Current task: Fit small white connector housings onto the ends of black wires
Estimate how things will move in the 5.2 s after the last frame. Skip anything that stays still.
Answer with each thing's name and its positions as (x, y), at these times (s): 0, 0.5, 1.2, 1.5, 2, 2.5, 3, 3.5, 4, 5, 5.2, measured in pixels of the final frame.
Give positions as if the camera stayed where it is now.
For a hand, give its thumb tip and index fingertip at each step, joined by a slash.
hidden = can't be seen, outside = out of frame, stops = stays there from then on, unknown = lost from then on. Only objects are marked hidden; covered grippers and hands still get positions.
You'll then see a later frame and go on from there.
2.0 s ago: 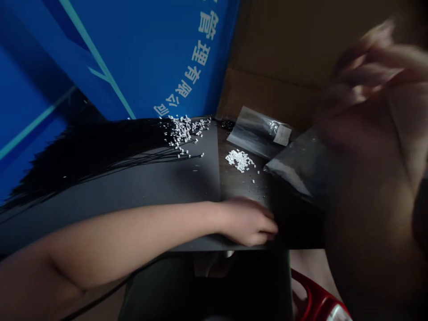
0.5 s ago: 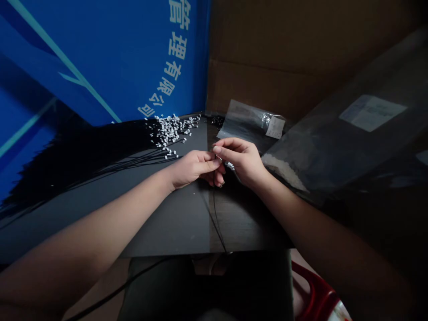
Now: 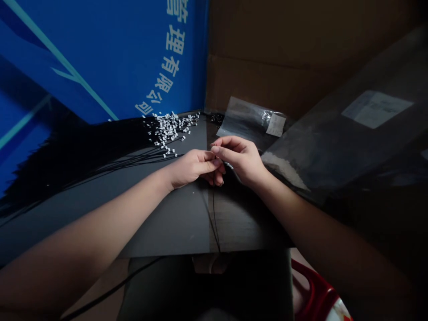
thin black wire: (214, 207) (214, 206) (211, 204) (212, 203) (218, 205) (213, 203) (213, 204) (214, 203) (221, 194) (238, 190) (234, 192)
left hand: (228, 161)/(222, 173) (228, 162)/(222, 173) (220, 149)/(219, 155) (220, 148)/(217, 153) (221, 147)/(217, 152) (223, 149)/(219, 155) (226, 152)/(219, 158) (230, 160)/(223, 161) (237, 177)/(230, 178) (237, 223)/(233, 228) (237, 228)/(237, 230)
right hand: (211, 149)/(215, 149) (212, 146)/(217, 149) (215, 143)/(216, 145) (218, 144)/(221, 137) (219, 142)/(220, 143) (218, 142)/(217, 145) (216, 144)/(216, 147) (219, 138)/(222, 142) (239, 122)/(241, 125) (248, 115)/(248, 120) (233, 125)/(234, 129)

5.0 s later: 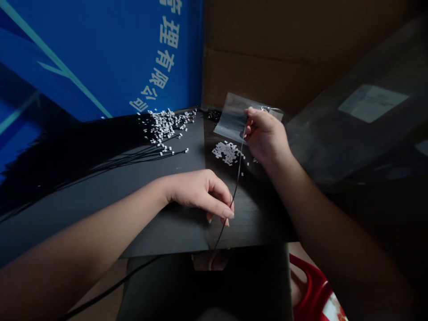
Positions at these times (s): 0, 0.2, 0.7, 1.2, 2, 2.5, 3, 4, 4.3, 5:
thin black wire: (236, 187) (233, 189) (232, 195) (224, 196) (228, 192) (227, 194) (225, 193) (224, 193) (223, 194) (226, 196)
left hand: (236, 219)/(232, 225) (236, 225)/(236, 227) (234, 159)/(226, 164) (228, 157)/(220, 162) (212, 152)/(216, 151) (217, 155)/(215, 154) (219, 153)/(213, 151) (211, 145)/(213, 147) (209, 141)/(209, 145) (205, 136)/(203, 145)
right hand: (245, 111)/(246, 116) (230, 121)/(231, 125) (223, 131)/(224, 136) (214, 141)/(215, 145) (229, 124)/(229, 130) (228, 127)/(229, 131) (226, 128)/(227, 133) (222, 130)/(225, 137) (218, 133)/(222, 140) (219, 134)/(222, 141)

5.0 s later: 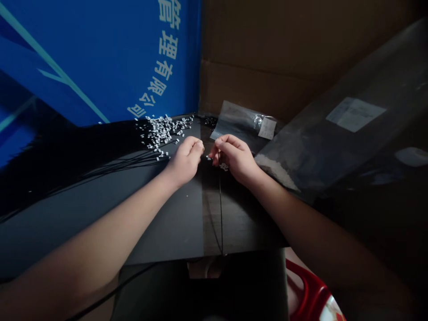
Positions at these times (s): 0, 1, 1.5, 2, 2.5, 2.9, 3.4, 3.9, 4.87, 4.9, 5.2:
thin black wire: (221, 202) (239, 207) stops
left hand: (201, 142)/(200, 151) (212, 146)/(205, 153) (213, 148)/(208, 154) (209, 147)/(206, 152) (211, 146)/(205, 152) (212, 148)/(204, 152) (213, 145)/(206, 152) (215, 144)/(205, 153) (213, 145)/(205, 152) stops
right hand: (214, 141)/(218, 147) (206, 152)/(207, 150) (209, 151)/(209, 151) (203, 150)/(210, 150) (208, 149)/(209, 150) stops

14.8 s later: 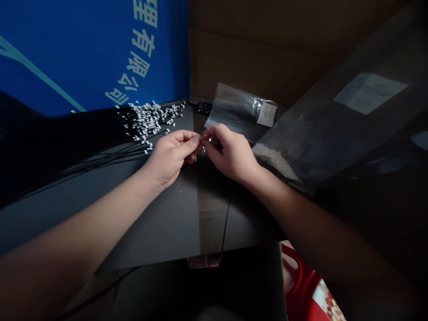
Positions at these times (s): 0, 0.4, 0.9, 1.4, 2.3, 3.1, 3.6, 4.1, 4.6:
left hand: (207, 137)/(202, 142) (206, 136)/(201, 142) (205, 137)/(200, 143) (202, 138)/(200, 142) (196, 138)/(198, 142) (201, 136)/(198, 141) stops

